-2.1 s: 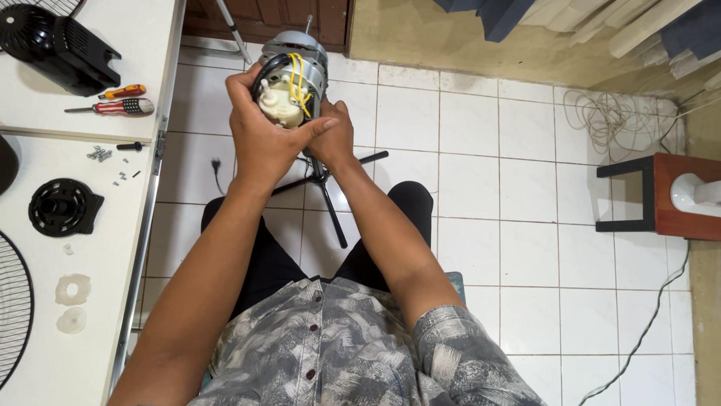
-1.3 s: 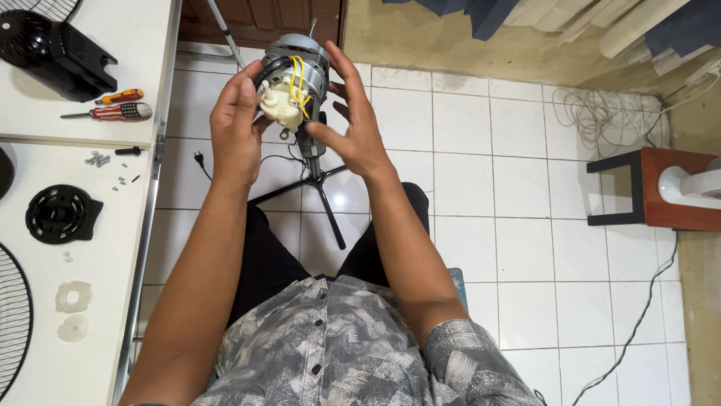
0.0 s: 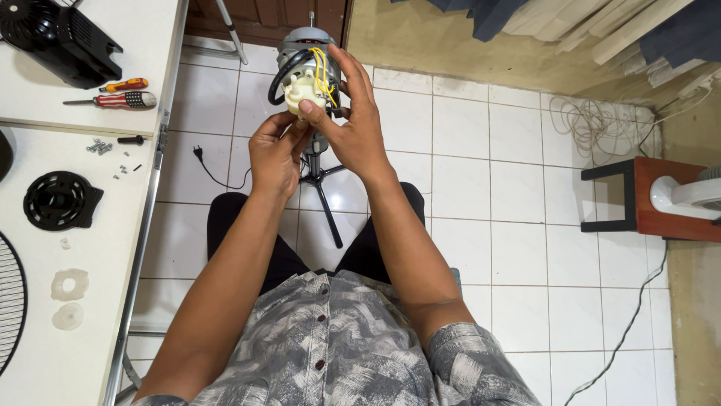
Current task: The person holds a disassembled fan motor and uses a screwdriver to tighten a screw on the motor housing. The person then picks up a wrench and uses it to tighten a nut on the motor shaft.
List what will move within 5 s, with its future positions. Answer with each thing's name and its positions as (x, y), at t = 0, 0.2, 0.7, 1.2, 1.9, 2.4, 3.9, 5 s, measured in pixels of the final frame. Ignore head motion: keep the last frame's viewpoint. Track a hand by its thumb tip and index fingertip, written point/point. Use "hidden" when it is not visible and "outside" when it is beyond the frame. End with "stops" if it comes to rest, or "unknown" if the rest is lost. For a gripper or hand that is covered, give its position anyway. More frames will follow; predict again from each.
left hand: (300, 120)/(300, 112) (298, 121)/(302, 115) (296, 122)/(297, 110) (293, 120)/(294, 109) (293, 123)/(293, 110) (289, 120)/(290, 107) (285, 121)/(287, 107) (279, 113)/(293, 108)
right hand: (300, 105)/(331, 46) (300, 104)/(330, 45) (298, 108)/(330, 49) (298, 104)/(331, 46) (296, 102)/(330, 42) (296, 102)/(328, 43) (296, 104)/(328, 46) (309, 100)/(348, 51)

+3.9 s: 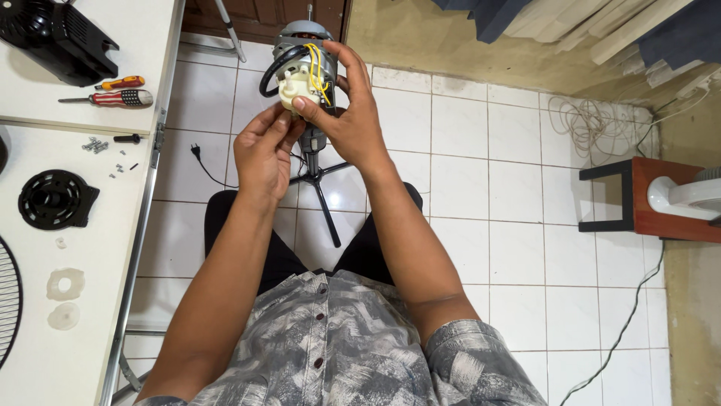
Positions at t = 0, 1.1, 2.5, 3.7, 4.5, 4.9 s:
left hand: (283, 118)/(285, 104) (276, 111)/(291, 106) (292, 117)/(294, 107) (293, 117)/(297, 101) (279, 118)/(290, 105) (295, 118)/(305, 104)
right hand: (294, 102)/(326, 43) (307, 97)/(346, 49) (290, 102)/(335, 44) (317, 100)/(341, 58) (325, 103)/(345, 70) (309, 122)/(353, 88)

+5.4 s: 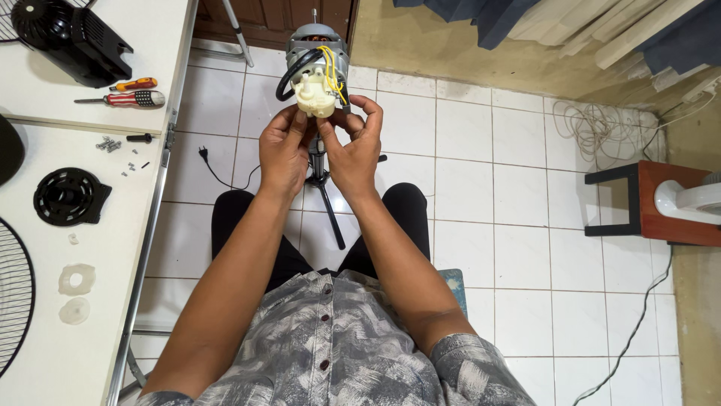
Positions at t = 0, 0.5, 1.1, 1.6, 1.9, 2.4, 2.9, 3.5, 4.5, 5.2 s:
screwdriver with stars-and-stripes handle: (124, 99) (124, 99) (124, 99) (124, 99) (124, 99) (124, 99) (124, 99) (132, 105) (211, 144) (315, 188)
left hand: (301, 113)/(309, 104) (298, 112)/(305, 110) (294, 112)/(301, 109) (269, 139)/(270, 134) (222, 159)/(221, 152) (124, 206)/(122, 197) (58, 178)/(56, 172) (74, 141)/(73, 137) (123, 108)/(130, 102) (271, 156)/(270, 159)
right hand: (320, 120)/(351, 101) (315, 122)/(346, 98) (324, 130)/(352, 98) (321, 158)/(333, 139) (276, 170)/(280, 156) (185, 173)/(186, 166) (129, 124)/(128, 113) (141, 112)/(134, 84) (222, 160)/(230, 136) (306, 201)/(309, 167)

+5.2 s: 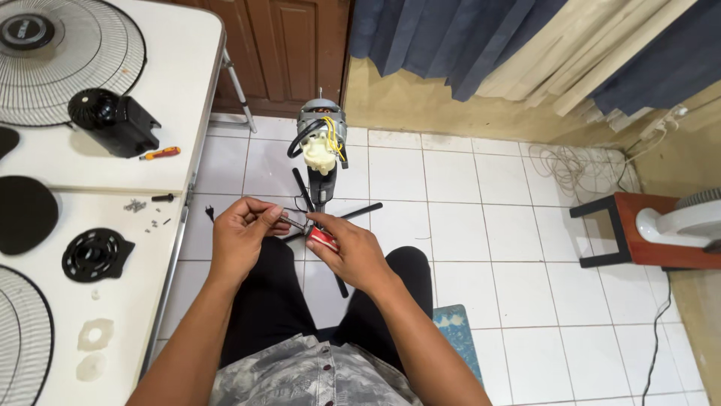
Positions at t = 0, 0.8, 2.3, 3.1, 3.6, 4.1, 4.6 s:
screwdriver with stars-and-stripes handle: (315, 235) (278, 248) (189, 218) (189, 214) (254, 221) (317, 232) (343, 243)
small silver screw: hidden hidden (121, 213) (118, 213) (206, 229) (283, 234) (315, 244)
left hand: (275, 208)/(275, 211) (241, 231)/(241, 222) (126, 215)/(125, 209) (121, 218)/(116, 211) (197, 233)/(196, 225) (282, 244)/(283, 228) (313, 257)/(316, 240)
right hand: (307, 245)/(309, 215) (269, 259)/(264, 240) (159, 215)/(165, 209) (150, 216)/(159, 210) (215, 228)/(220, 227) (290, 235)/(291, 235) (322, 246)/(322, 246)

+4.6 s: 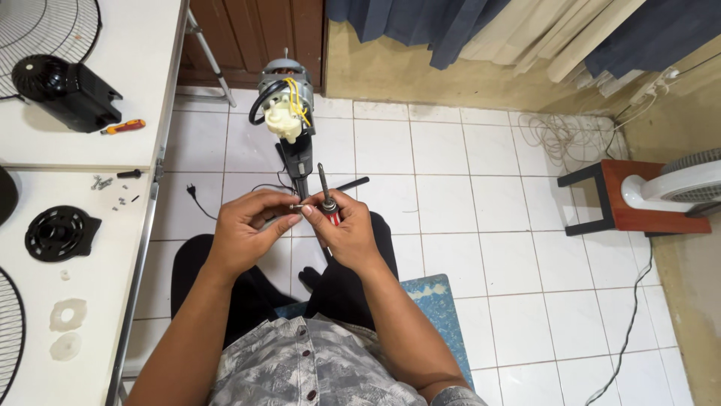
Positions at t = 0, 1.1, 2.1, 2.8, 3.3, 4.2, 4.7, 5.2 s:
screwdriver with stars-and-stripes handle: (330, 208) (329, 203) (327, 195) (323, 193) (322, 194) (351, 146) (340, 105) (341, 102)
small silver screw: (297, 206) (298, 201) (294, 188) (291, 187) (294, 187) hidden hidden hidden
left hand: (296, 220)/(297, 202) (287, 193)/(295, 193) (290, 195)/(293, 182) (274, 184)/(283, 177) (283, 184)/(291, 183) (265, 80)/(273, 54) (267, 81)/(275, 59) (285, 96)/(284, 67)
right hand: (304, 208)/(305, 209) (304, 204)/(306, 204) (301, 192)/(304, 191) (298, 193)/(300, 193) (296, 190)/(299, 192) (331, 139)/(332, 145) (328, 94)/(325, 99) (330, 89)/(327, 95)

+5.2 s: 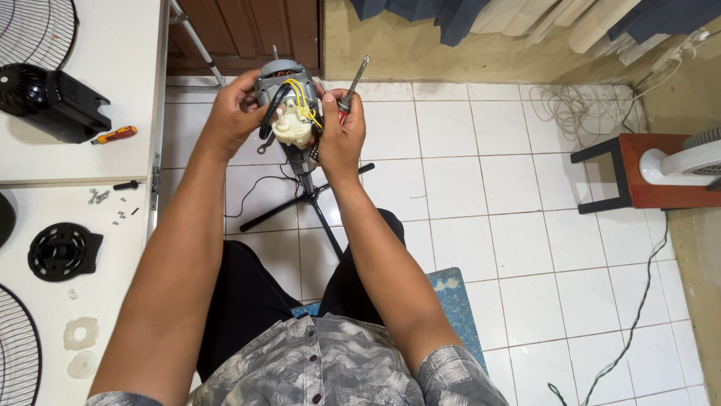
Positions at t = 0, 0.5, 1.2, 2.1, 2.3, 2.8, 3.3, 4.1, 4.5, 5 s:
grey fan motor with white gearbox on black stand: (288, 103) (279, 124) (284, 175) (288, 175) (289, 176) (289, 177) (287, 178) (282, 183) (283, 177) (280, 174)
screwdriver with stars-and-stripes handle: (342, 109) (337, 123) (338, 171) (339, 160) (338, 156) (341, 155) (341, 160) (336, 165) (335, 161) (335, 159)
left hand: (281, 107)/(278, 73) (277, 125)/(271, 100) (277, 174)/(271, 138) (279, 177)/(275, 128) (280, 181)/(276, 131) (280, 181)/(275, 133) (280, 185)/(274, 136) (272, 185)/(271, 135) (274, 182)/(267, 132) (228, 166)/(249, 140)
right hand: (330, 97)/(327, 102) (322, 113)/(319, 117) (319, 163)/(320, 167) (311, 163)/(315, 164) (309, 161)/(316, 164) (311, 161)/(318, 161) (309, 163)/(314, 163) (305, 166)/(306, 146) (310, 158)/(302, 143) (308, 155)/(304, 147)

